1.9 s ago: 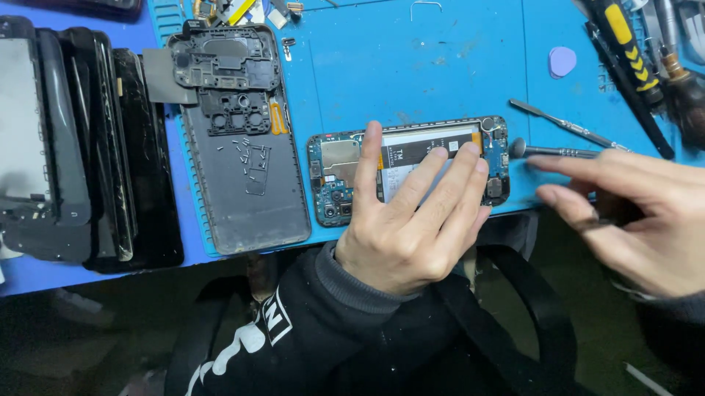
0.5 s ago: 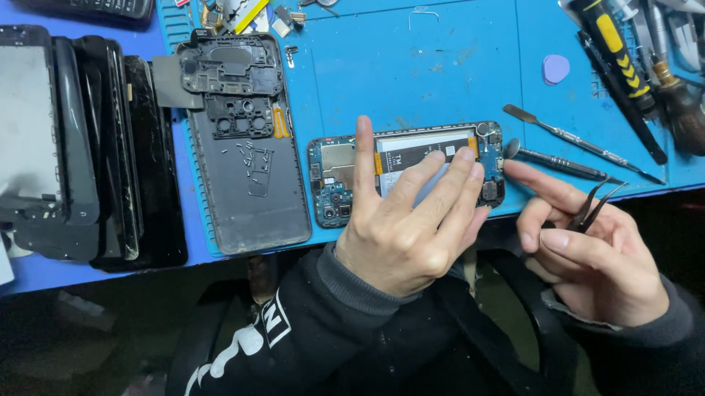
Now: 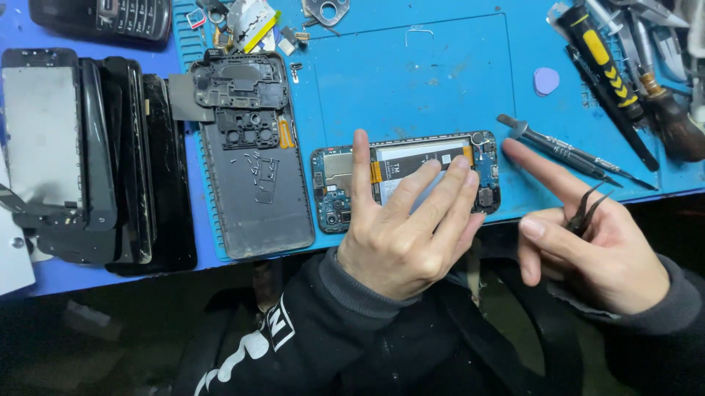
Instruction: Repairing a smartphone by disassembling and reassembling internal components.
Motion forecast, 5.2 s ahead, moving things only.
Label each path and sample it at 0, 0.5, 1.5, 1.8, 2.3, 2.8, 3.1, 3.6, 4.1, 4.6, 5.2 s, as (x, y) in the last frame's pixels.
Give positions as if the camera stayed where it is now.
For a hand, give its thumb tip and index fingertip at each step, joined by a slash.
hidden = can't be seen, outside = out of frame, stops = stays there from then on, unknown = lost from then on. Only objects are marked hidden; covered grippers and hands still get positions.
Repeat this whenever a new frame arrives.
opened smartphone with exposed battery: (407, 181) (404, 181) (412, 158) (408, 160) (405, 158) (414, 160) (411, 161) (410, 168) (408, 169) (406, 166) (406, 173)
black curved tweezers: (583, 215) (606, 203) (606, 172) (598, 180) (600, 179) (577, 212) (587, 217) (584, 230) (614, 234) (648, 205) (578, 214)
left hand: (473, 218)/(471, 180) (474, 218)/(469, 177) (482, 209)/(478, 155) (478, 208)/(475, 155) (478, 203)/(473, 150) (484, 206)/(484, 155) (480, 206)/(482, 155) (477, 205)/(480, 162) (476, 204)/(478, 162) (471, 201)/(472, 160) (470, 211)/(473, 165)
right hand: (529, 224)/(515, 157) (571, 220)/(508, 155) (584, 189)/(503, 143) (582, 204)/(499, 138) (586, 190)/(506, 127) (530, 225)/(504, 159) (528, 227)/(510, 160) (520, 238)/(505, 164) (569, 260)/(511, 173) (611, 228)/(520, 158) (503, 219)/(503, 158)

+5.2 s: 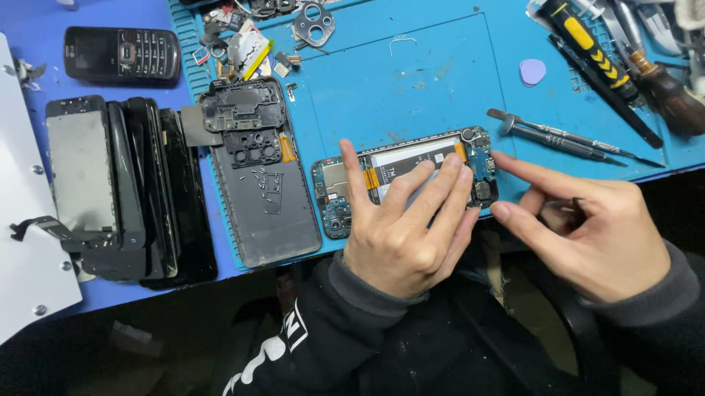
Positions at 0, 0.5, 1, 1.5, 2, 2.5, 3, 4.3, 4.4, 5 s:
opened smartphone with exposed battery: (404, 183) (403, 183) (405, 183) (405, 181) (405, 182) (405, 182) (405, 182) (390, 180) (393, 186) (393, 197)
black curved tweezers: (577, 209) (568, 178) (560, 149) (564, 146) (570, 136) (582, 131) (580, 140) (607, 153) (584, 167) (555, 168)
small blue charging circuit board: (483, 165) (478, 161) (481, 161) (479, 158) (481, 160) (483, 153) (481, 153) (497, 168) (483, 190) (416, 182)
left hand: (469, 214)/(465, 170) (469, 213)/(465, 169) (471, 212)/(467, 170) (469, 209)/(462, 168) (468, 212)/(463, 171) (468, 212)/(461, 171) (467, 211)/(462, 171) (455, 200)/(470, 162) (454, 197)/(466, 164) (429, 206)/(433, 203)
right hand: (504, 219)/(499, 161) (491, 180)/(502, 155) (496, 165)/(505, 161) (493, 171)/(503, 160) (498, 166)/(509, 155) (507, 162)/(511, 132) (504, 163)/(503, 132) (523, 170)/(532, 152) (511, 188)/(513, 170) (477, 199)/(467, 172)

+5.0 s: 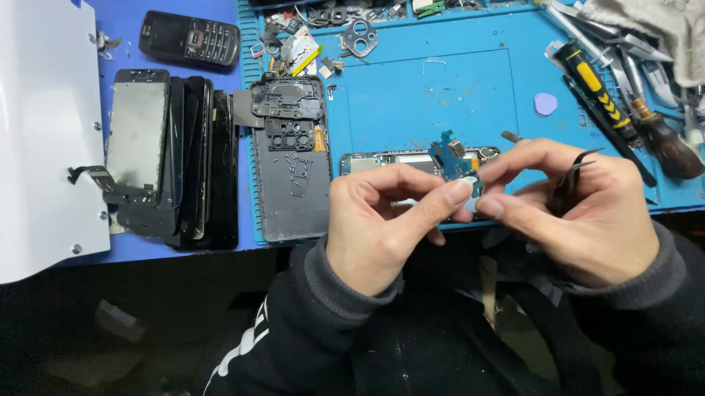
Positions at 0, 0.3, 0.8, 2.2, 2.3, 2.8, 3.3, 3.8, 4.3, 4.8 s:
opened smartphone with exposed battery: (421, 187) (421, 187) (421, 187) (419, 185) (419, 183) (425, 182) (424, 177) (434, 183) (431, 184) (438, 215)
black curved tweezers: (569, 181) (567, 173) (571, 134) (590, 174) (594, 172) (609, 160) (601, 155) (599, 150) (604, 144) (621, 151)
small blue charging circuit board: (455, 161) (458, 166) (478, 149) (418, 81) stops
gray precision screwdriver: (534, 141) (534, 141) (534, 141) (534, 141) (547, 139) (577, 131) (565, 129) stops
thin metal spudger: (510, 136) (510, 136) (510, 136) (510, 136) (518, 131) (549, 140) stops
left hand: (456, 193)/(458, 195) (459, 199)/(462, 202) (468, 290)/(461, 272) (467, 203)/(476, 153) (470, 202)/(473, 143) (475, 210)/(488, 139) (478, 204)/(492, 174) (479, 237)/(511, 176) (506, 210)/(518, 186) (476, 276)/(506, 269)
right hand: (495, 202)/(489, 178) (494, 195)/(491, 184) (521, 154)/(510, 159) (551, 170)/(571, 141) (558, 172)/(575, 148) (573, 161)/(600, 146) (572, 141)/(592, 121) (572, 135)/(584, 118) (579, 134)/(581, 129) (597, 155)/(595, 144)

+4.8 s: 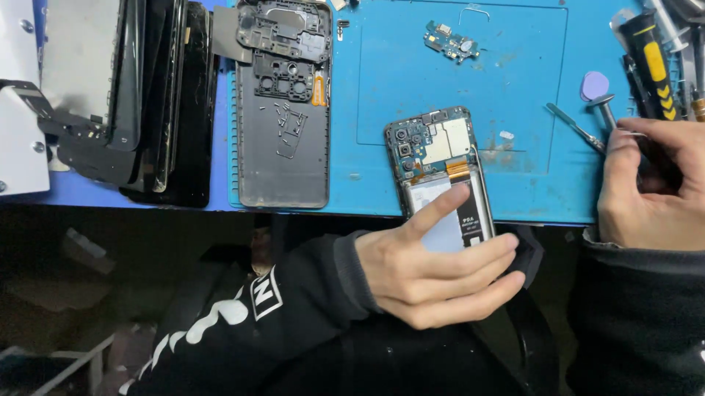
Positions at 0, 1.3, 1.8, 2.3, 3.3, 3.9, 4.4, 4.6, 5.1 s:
opened smartphone with exposed battery: (443, 201) (435, 202) (426, 200) (451, 194) (450, 180) (451, 184) (452, 186) (453, 187) (447, 189)
black curved tweezers: (654, 154) (569, 191) (570, 181) (590, 178) (583, 179) (583, 180) (586, 289) (532, 320) (516, 327)
left hand: (476, 275)/(511, 273) (453, 274)/(462, 274) (461, 281)/(488, 273) (470, 255)/(480, 255) (469, 261)/(491, 257) (464, 265)/(480, 269) (467, 260)/(482, 257) (464, 252)/(489, 251) (468, 249)/(498, 238)
right hand: (625, 154)/(626, 142) (540, 190)/(560, 172) (541, 181)/(555, 174) (557, 186)/(574, 178) (556, 180)/(573, 174) (560, 188)/(574, 177) (551, 261)/(557, 237) (546, 310)/(515, 262) (542, 322)/(496, 269)

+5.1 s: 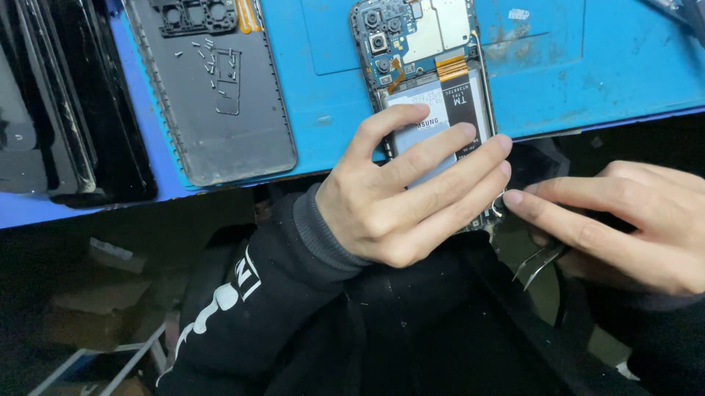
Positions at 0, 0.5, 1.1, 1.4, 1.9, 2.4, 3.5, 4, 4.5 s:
black curved tweezers: (542, 261) (541, 264) (562, 263) (548, 272) (570, 261) (566, 265) (540, 274) (545, 275) (546, 280)
right hand: (575, 249)/(511, 198) (576, 250)/(513, 204) (543, 228)/(509, 197) (539, 234)/(515, 196) (569, 226)/(519, 195) (597, 237)/(514, 196) (569, 241)/(516, 200) (539, 240)/(508, 198) (573, 248)/(511, 202)

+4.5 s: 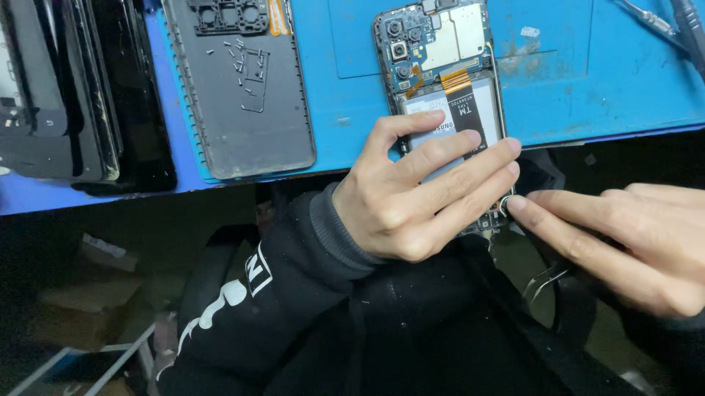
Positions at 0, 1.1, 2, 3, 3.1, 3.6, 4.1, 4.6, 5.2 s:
opened smartphone with exposed battery: (444, 118) (444, 114) (447, 112) (441, 116) (442, 118) (426, 142) (420, 139) stops
black curved tweezers: (551, 279) (598, 260) (590, 197) (581, 195) (606, 201) (642, 74) (537, 78) stops
left hand: (477, 183)/(512, 165) (474, 182)/(515, 164) (467, 177)/(508, 156) (465, 177)/(502, 159) (462, 185)/(502, 165) (445, 200)/(481, 181) (446, 170)/(472, 141) (448, 168)/(468, 140) (453, 171)/(464, 147)
right hand: (576, 249)/(518, 203) (558, 204)/(584, 204) (533, 196)/(540, 199) (527, 204)/(538, 195) (540, 195)/(550, 181) (573, 114)/(608, 31) (553, 89)/(566, 63) (554, 93)/(565, 72) (565, 93)/(562, 67)

